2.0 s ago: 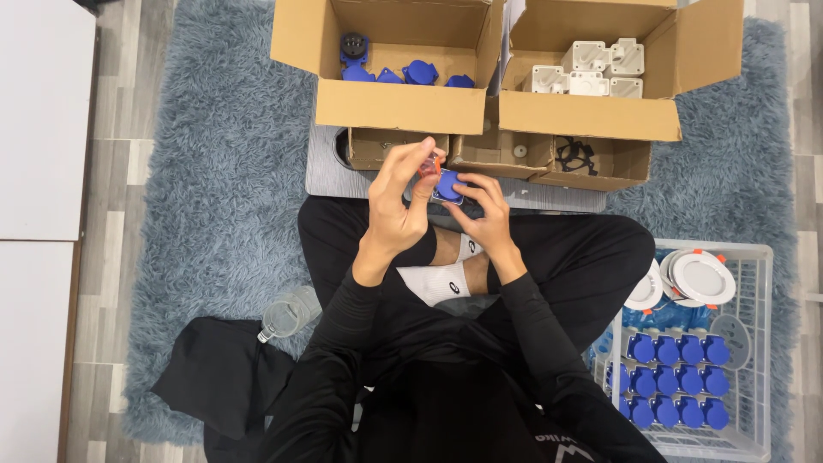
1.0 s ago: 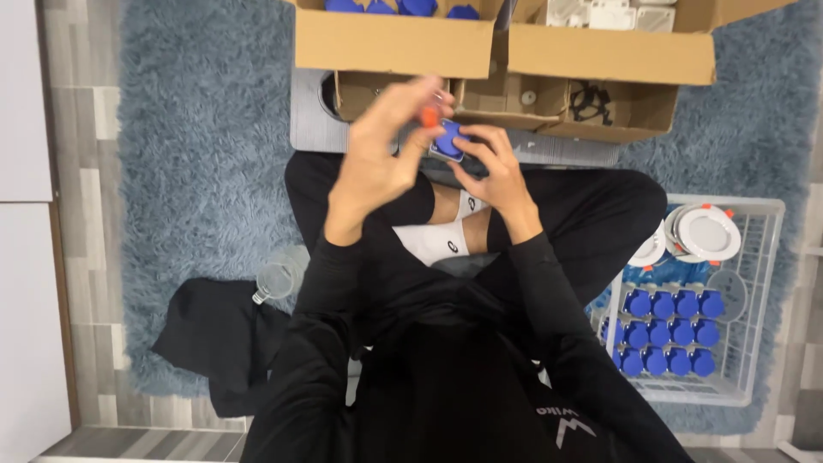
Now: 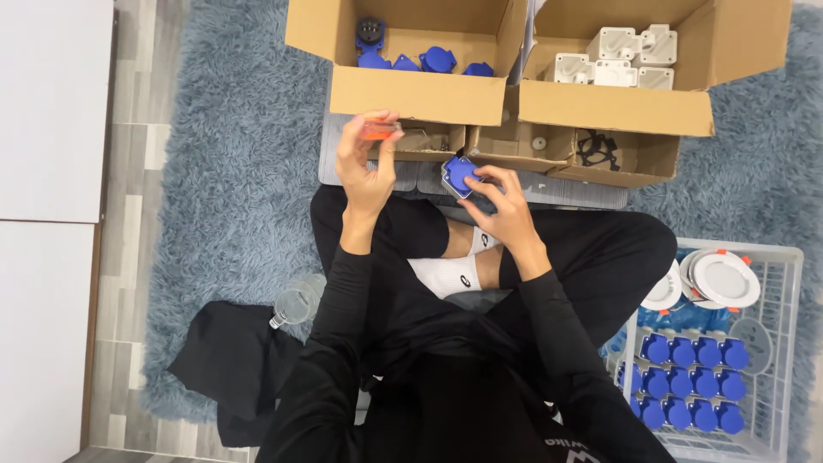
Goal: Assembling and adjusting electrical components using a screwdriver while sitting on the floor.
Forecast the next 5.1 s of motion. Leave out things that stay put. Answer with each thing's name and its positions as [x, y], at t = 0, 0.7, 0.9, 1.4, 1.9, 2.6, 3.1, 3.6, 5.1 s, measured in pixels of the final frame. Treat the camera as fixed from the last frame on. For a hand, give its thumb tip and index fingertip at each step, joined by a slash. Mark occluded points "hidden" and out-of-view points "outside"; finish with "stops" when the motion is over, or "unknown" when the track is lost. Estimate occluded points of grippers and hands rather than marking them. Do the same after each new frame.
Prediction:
orange-handled screwdriver: [382, 131] [375, 178] [386, 193] [394, 221] [393, 242] [395, 228] [363, 196] [382, 170] [448, 167]
small metal screw: hidden hidden hidden [501, 220] [499, 234] [474, 247] [447, 220] [443, 196] hidden
left hand: [397, 132]/[359, 110] [380, 179]/[303, 157] [394, 196]/[320, 170] [400, 222]/[327, 195] [399, 239]/[327, 214] [400, 226]/[339, 193] [374, 198]/[303, 169] [396, 171]/[337, 136] [451, 170]/[459, 135]
right hand: [463, 196]/[465, 176] [502, 198]/[490, 173] [501, 209]/[490, 190] [507, 228]/[502, 211] [508, 240]/[506, 227] [472, 252]/[471, 240] [462, 198]/[455, 166] [459, 189]/[463, 164] [457, 191]/[465, 166]

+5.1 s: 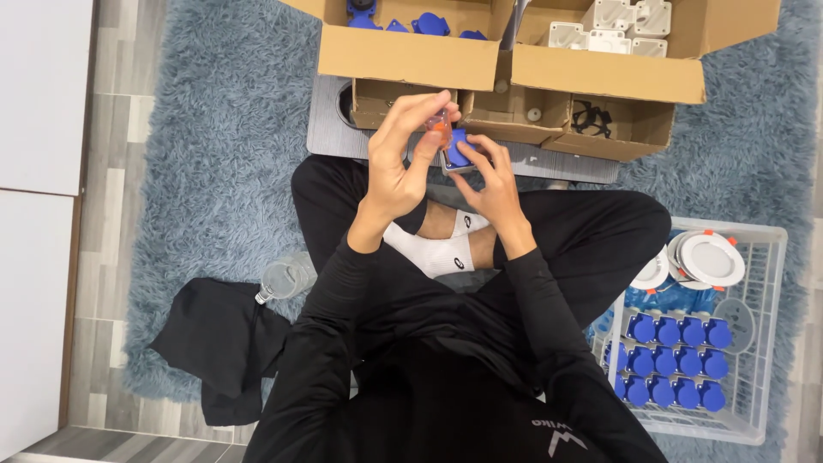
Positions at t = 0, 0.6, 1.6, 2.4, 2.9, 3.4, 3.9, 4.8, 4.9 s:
left hand: [443, 134]/[452, 96] [440, 136]/[460, 100] [456, 138]/[466, 102] [473, 149]/[464, 106] [468, 144]/[469, 102] [453, 141]/[470, 103] [458, 140]/[469, 104] [448, 140]/[465, 101] [460, 141]/[469, 102]

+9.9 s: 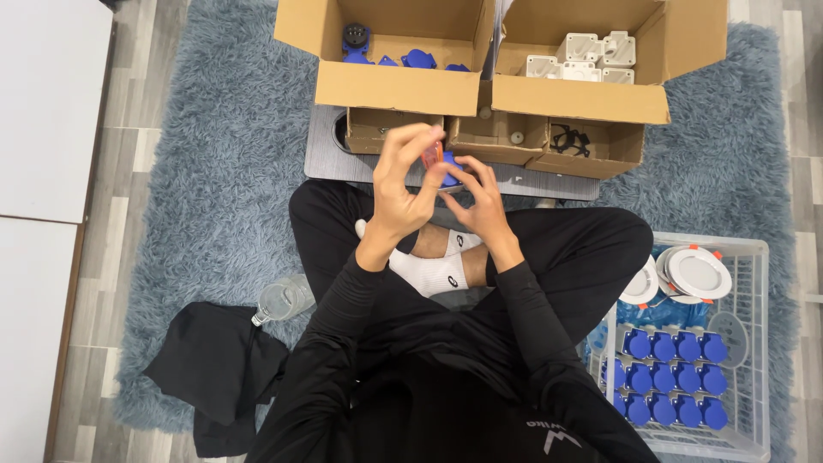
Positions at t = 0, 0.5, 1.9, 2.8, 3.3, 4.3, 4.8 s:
left hand: [446, 164]/[440, 129] [424, 156]/[438, 123] [451, 160]/[440, 128] [441, 157]/[438, 123] [452, 159]/[439, 128] [441, 153]/[442, 122] [441, 152]/[442, 119]

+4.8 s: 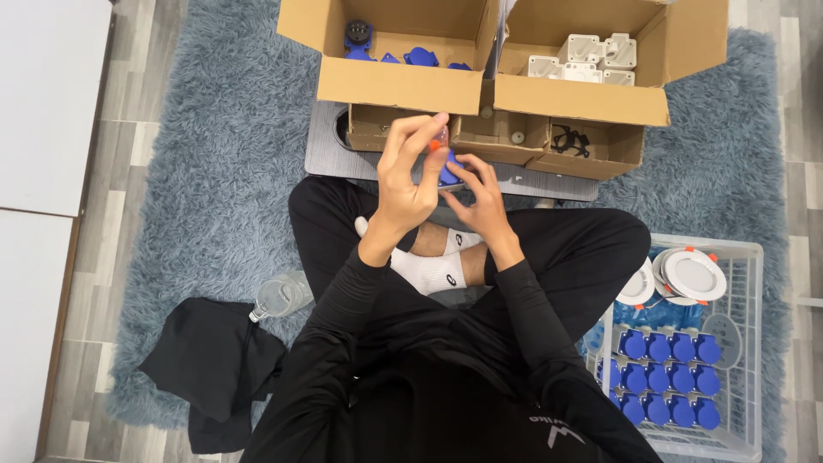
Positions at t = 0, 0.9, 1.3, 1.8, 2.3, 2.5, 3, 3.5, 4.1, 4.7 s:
orange-handled screwdriver: [438, 140] [435, 142] [439, 136] [433, 162] [458, 292] [461, 303] [454, 284] stops
white socket with blue cap: [449, 171] [449, 172] [451, 169] [454, 163] [472, 185] [488, 207] [481, 244] [464, 248] [460, 253] [463, 255]
left hand: [445, 148]/[447, 115] [453, 149]/[443, 115] [453, 148]/[442, 98] [451, 185]/[426, 124] [463, 314]/[483, 281] [469, 316]/[483, 294] [442, 239]/[456, 243] [462, 262]/[461, 222] [454, 251]/[463, 232] [452, 246]/[456, 222]
right hand: [440, 188]/[446, 163] [439, 188]/[446, 162] [438, 189]/[447, 163] [443, 186]/[455, 157] [460, 203]/[492, 166] [476, 223]/[503, 180] [470, 267]/[491, 223] [462, 270]/[478, 226] [464, 278]/[475, 237] [464, 280]/[472, 235]

